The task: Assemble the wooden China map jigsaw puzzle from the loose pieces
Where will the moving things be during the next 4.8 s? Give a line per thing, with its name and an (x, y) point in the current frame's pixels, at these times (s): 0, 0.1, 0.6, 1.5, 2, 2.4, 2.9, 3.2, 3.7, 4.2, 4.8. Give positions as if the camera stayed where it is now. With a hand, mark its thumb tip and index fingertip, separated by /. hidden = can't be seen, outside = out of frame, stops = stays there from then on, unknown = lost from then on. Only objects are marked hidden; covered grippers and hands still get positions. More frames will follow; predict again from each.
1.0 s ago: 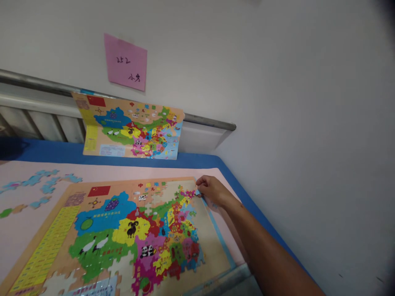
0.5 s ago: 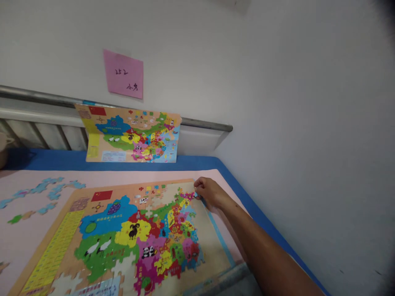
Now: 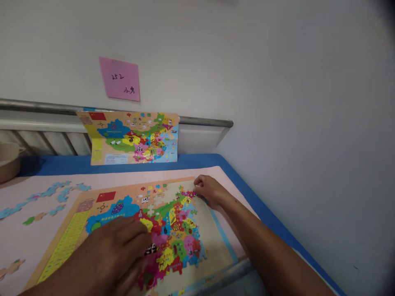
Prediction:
left hand: (139, 255)/(148, 259) (155, 241)/(158, 249) (156, 238)/(156, 244) (183, 194)/(183, 193) (192, 198)/(188, 193) (192, 196)/(188, 191) (191, 196)/(186, 193) (189, 193)/(186, 187) (184, 195)/(189, 197) (183, 200)/(183, 202) (181, 200)/(182, 202)

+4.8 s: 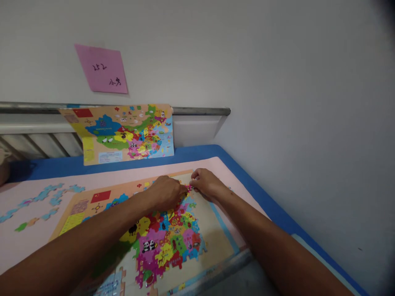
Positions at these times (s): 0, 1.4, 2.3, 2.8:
pink and blue puzzle piece: (191, 187) (197, 185) stops
left hand: (179, 195)/(180, 197) (183, 194)/(183, 197) (190, 187)/(188, 185) (193, 190)/(191, 186)
right hand: (192, 184)/(192, 179) (202, 179)/(197, 177) (207, 187)/(200, 182) (205, 183)/(199, 181)

